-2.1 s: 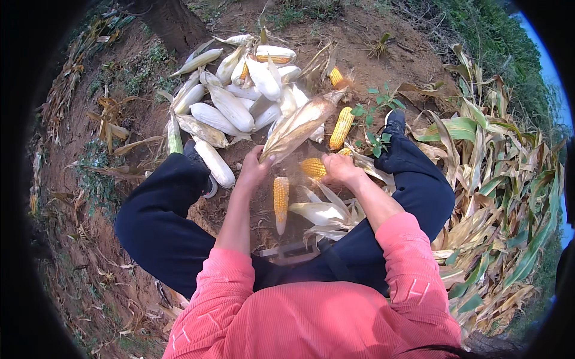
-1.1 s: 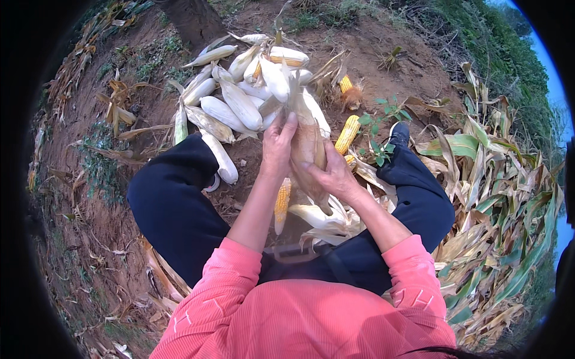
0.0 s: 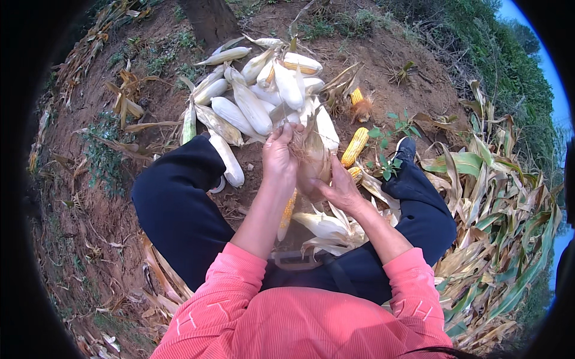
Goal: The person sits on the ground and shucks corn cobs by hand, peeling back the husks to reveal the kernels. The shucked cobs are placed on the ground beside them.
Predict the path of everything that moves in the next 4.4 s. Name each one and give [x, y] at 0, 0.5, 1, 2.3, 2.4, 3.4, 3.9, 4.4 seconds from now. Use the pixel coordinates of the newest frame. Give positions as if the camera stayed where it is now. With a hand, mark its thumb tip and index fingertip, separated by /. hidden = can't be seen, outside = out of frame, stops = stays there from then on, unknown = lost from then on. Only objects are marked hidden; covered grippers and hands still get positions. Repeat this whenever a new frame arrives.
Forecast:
large corn cob with tan husk: [311, 160] [323, 170] [337, 182] [341, 161] [339, 162] [325, 159] [323, 159] [320, 171]
left hand: [289, 124]/[291, 124] [299, 134]/[301, 134] [321, 149]/[324, 149] [355, 188]/[344, 151] [355, 188]/[343, 152] [342, 175]/[319, 147] [338, 171]/[318, 145] [330, 169]/[326, 145]
right hand: [313, 181]/[324, 153] [342, 151]/[341, 141] [375, 134]/[359, 141] [361, 121]/[339, 128] [359, 123]/[337, 129] [347, 131]/[337, 134] [335, 127]/[329, 123] [344, 131]/[336, 129]

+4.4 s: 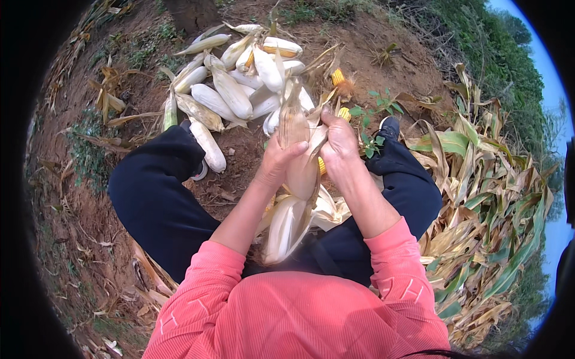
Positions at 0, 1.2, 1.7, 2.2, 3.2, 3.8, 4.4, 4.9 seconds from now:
large corn cob with tan husk: [298, 148] [235, 138] [258, 125] [268, 129] [315, 106] [346, 89] [345, 84] [354, 83]
left hand: [307, 145]/[303, 122] [208, 109]/[219, 108] [230, 93]/[243, 89] [225, 84]/[245, 83] [233, 100]/[241, 103] [227, 106]/[237, 99] [241, 92]/[247, 92] [233, 96]/[215, 81]
right hand: [322, 108]/[314, 106] [335, 180]/[333, 189] [296, 167]/[310, 136] [291, 180]/[289, 158] [304, 154]/[298, 145] [310, 152]/[314, 130] [319, 140]/[331, 115] [319, 143]/[331, 119]

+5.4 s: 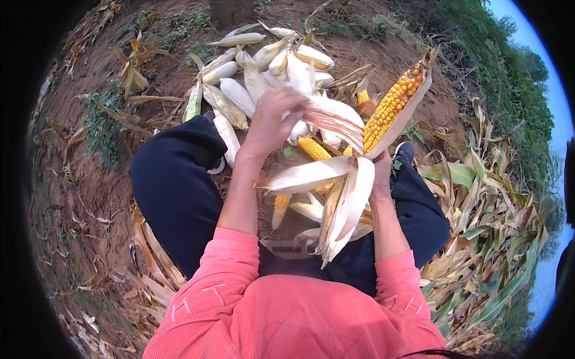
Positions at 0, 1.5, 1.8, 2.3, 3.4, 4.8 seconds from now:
large corn cob with tan husk: [395, 106] [404, 109] [397, 107] [361, 106] [311, 146] [334, 161]
left hand: [299, 115]/[304, 103] [306, 116]/[304, 109] [302, 110]/[301, 108] [287, 116]/[285, 110] [332, 132]/[324, 123] [348, 171]/[341, 136]
right hand: [350, 159]/[364, 137] [357, 157]/[370, 136] [359, 154]/[370, 135] [355, 160]/[365, 134] [312, 184]/[310, 174] [371, 139]/[359, 137]

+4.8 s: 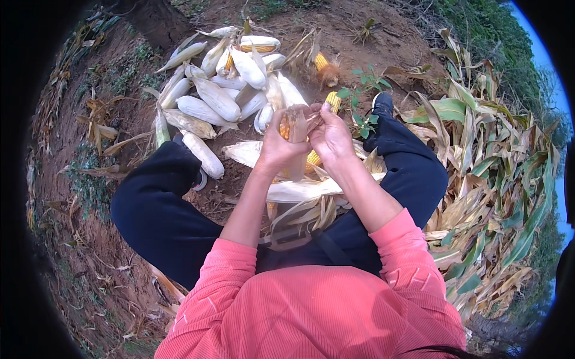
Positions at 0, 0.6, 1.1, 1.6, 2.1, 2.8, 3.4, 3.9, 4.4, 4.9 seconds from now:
large corn cob with tan husk: [295, 139] [233, 131] [218, 128] [213, 123] [281, 121] [249, 107] [291, 121] [324, 96] [275, 136] [274, 139]
left hand: [312, 145]/[295, 112] [200, 113]/[209, 115] [177, 119]/[185, 119] [184, 110]/[186, 110] [287, 110]/[276, 93] [219, 103]/[212, 95] [308, 127]/[291, 102] [313, 130]/[299, 107] [242, 112]/[260, 95] [242, 106]/[244, 96]
right hand: [327, 103]/[313, 106] [347, 104]/[339, 112] [367, 112]/[356, 112] [333, 115]/[348, 96] [291, 131]/[295, 116] [369, 97]/[371, 97] [333, 98]/[289, 116] [314, 112]/[317, 98] [285, 160]/[287, 127] [286, 163]/[295, 140]

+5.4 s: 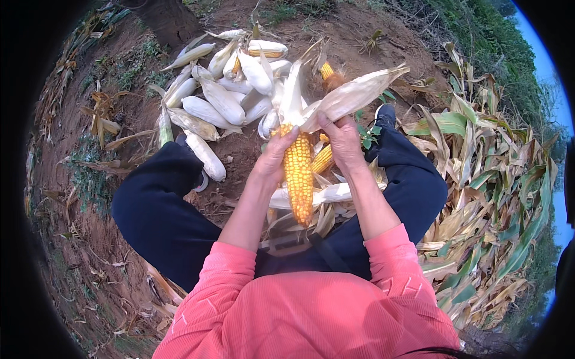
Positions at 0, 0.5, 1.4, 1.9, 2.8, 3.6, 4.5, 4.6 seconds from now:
large corn cob with tan husk: [299, 175] [305, 184] [283, 163] [306, 182] [246, 148] [268, 149] [300, 185] [300, 185]
large bunch of corn husks: [323, 196] [323, 196] [323, 196] [323, 196] [323, 196] [342, 212] [334, 214] [334, 214]
small bunch of pale corn husks: hidden hidden [369, 79] [348, 89] [295, 170] hidden hidden hidden
left hand: [295, 128]/[304, 126] [310, 139]/[321, 142] [254, 120]/[285, 117] [324, 152]/[328, 147] [206, 121]/[220, 117] [234, 115]/[245, 116] [261, 140]/[262, 138] [262, 141]/[264, 139]
right hand: [321, 115]/[322, 102] [336, 110]/[332, 102] [372, 96]/[360, 109] [335, 112]/[326, 109] [301, 179]/[293, 163] [346, 205]/[344, 200] [302, 132]/[316, 117] [300, 131]/[315, 115]

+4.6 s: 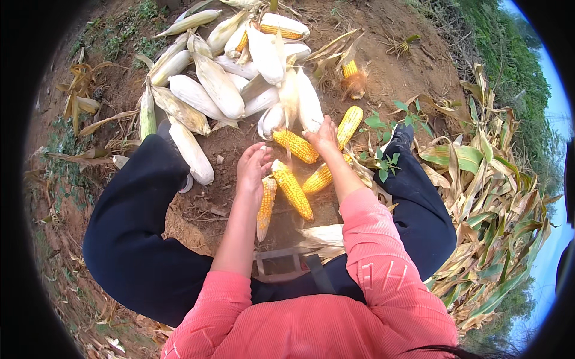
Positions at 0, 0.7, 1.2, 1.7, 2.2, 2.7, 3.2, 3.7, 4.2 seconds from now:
corn cob with white husk: [309, 103] [293, 132] [297, 153] [247, 137] [326, 167] [328, 173] [307, 191] [259, 169] [252, 150]
broad white husk leaf: hidden hidden hidden hidden hidden hidden hidden [365, 161] [265, 140]
left hand: [263, 147]/[264, 143] [279, 130]/[290, 124] [284, 143]/[303, 130] [235, 131]/[252, 114] [317, 174]/[323, 148] [317, 180]/[325, 157] [302, 163]/[304, 134] [239, 132]/[259, 122] [253, 138]/[268, 130]
right hand: [307, 133]/[328, 117] [323, 166]/[305, 149] [322, 178]/[329, 170] [331, 223]/[330, 205] [351, 162]/[353, 159] [348, 162]/[353, 161] [343, 181]/[349, 180] [416, 179]/[419, 165] [285, 185]/[286, 173]

